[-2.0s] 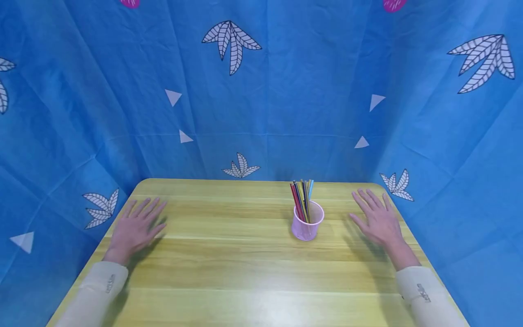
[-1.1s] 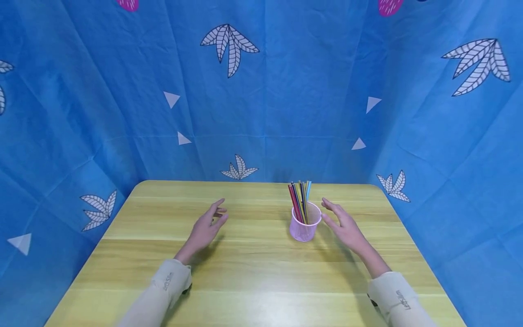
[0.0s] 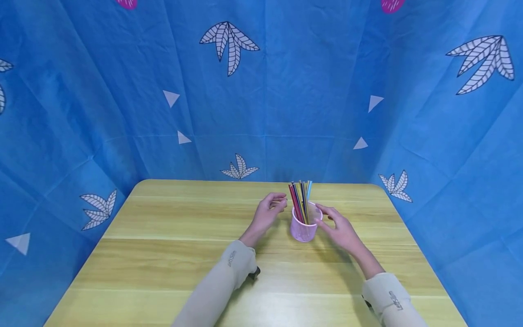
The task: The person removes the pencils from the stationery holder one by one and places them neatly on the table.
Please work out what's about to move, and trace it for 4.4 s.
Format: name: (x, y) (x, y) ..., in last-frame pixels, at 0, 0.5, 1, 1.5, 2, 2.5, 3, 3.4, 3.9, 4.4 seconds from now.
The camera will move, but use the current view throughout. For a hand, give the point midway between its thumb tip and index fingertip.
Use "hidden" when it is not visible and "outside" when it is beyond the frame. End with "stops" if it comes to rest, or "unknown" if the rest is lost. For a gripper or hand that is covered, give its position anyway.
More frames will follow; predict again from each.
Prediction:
red pencil with eraser: (297, 204) (297, 205) (297, 206) (296, 205) (293, 200) (288, 195) (282, 190) (281, 189) (276, 188) (271, 192)
left hand: (287, 198) (295, 196) (295, 197) (294, 194) (291, 188) (285, 182) (277, 177) (275, 175) (271, 173) (265, 176)

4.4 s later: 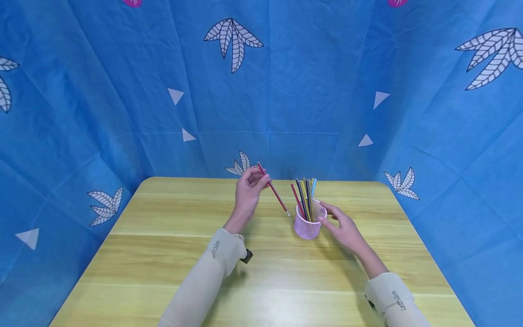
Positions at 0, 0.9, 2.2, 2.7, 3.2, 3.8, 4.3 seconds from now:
red pencil with eraser: (275, 190) (266, 205) (268, 219) (269, 222) (270, 225) (271, 228) (270, 229)
left hand: (269, 174) (264, 189) (268, 200) (270, 202) (272, 205) (274, 210) (273, 211)

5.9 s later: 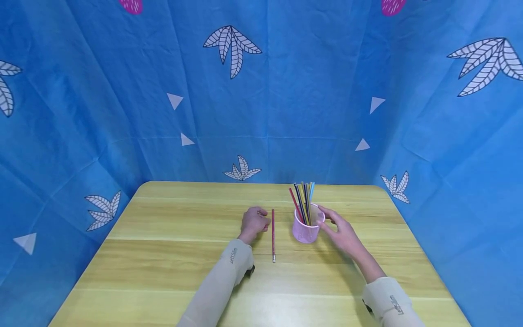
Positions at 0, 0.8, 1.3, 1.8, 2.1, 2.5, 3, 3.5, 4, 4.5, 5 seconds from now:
red pencil with eraser: (298, 211) (298, 211) (298, 211) (298, 211) (299, 211) (298, 210) (296, 208) (294, 203) (290, 200) (288, 198) (284, 196)
left hand: (271, 217) (271, 216) (285, 207) (295, 203) (297, 202) (297, 201) (295, 197) (292, 192) (287, 188) (284, 186) (280, 184)

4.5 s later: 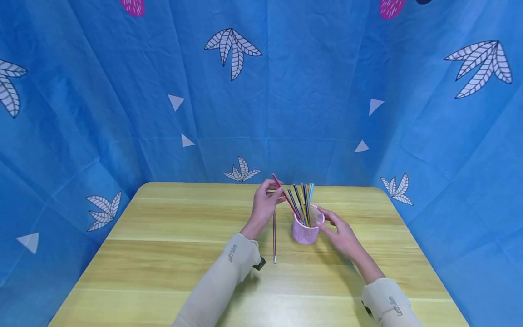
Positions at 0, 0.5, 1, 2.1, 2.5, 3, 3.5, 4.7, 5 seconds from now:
red pencil with eraser: (288, 198) (284, 197) (280, 195) (270, 196) (267, 200) (265, 206) (264, 213) (265, 225) (267, 228)
left hand: (284, 186) (279, 184) (274, 182) (265, 184) (263, 188) (261, 193) (262, 197) (267, 208) (269, 210)

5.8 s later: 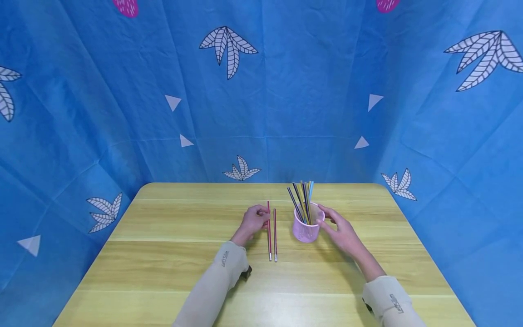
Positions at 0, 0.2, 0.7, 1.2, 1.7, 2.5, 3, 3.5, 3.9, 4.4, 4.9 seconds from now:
red pencil with eraser: (269, 231) (270, 232) (270, 234) (270, 236) (267, 235) (264, 243) stops
left hand: (272, 213) (272, 214) (272, 217) (274, 218) (274, 219) (273, 216) (287, 204) (297, 204) (298, 205) (297, 202) (295, 197)

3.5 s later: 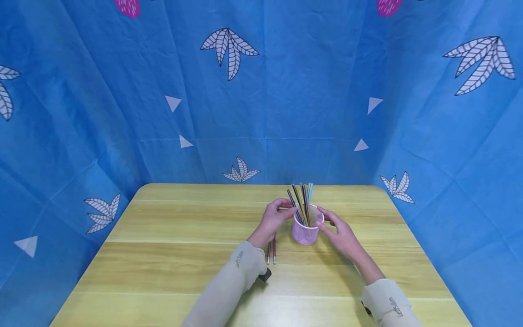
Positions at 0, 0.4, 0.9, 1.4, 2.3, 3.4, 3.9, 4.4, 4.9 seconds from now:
dark blue striped pencil: (297, 212) (297, 211) (296, 209) (295, 206) (291, 199) (281, 194) (272, 196) (269, 202) (268, 208)
left hand: (297, 206) (297, 206) (296, 203) (294, 198) (289, 191) (278, 185) (272, 185) (271, 189) (270, 195)

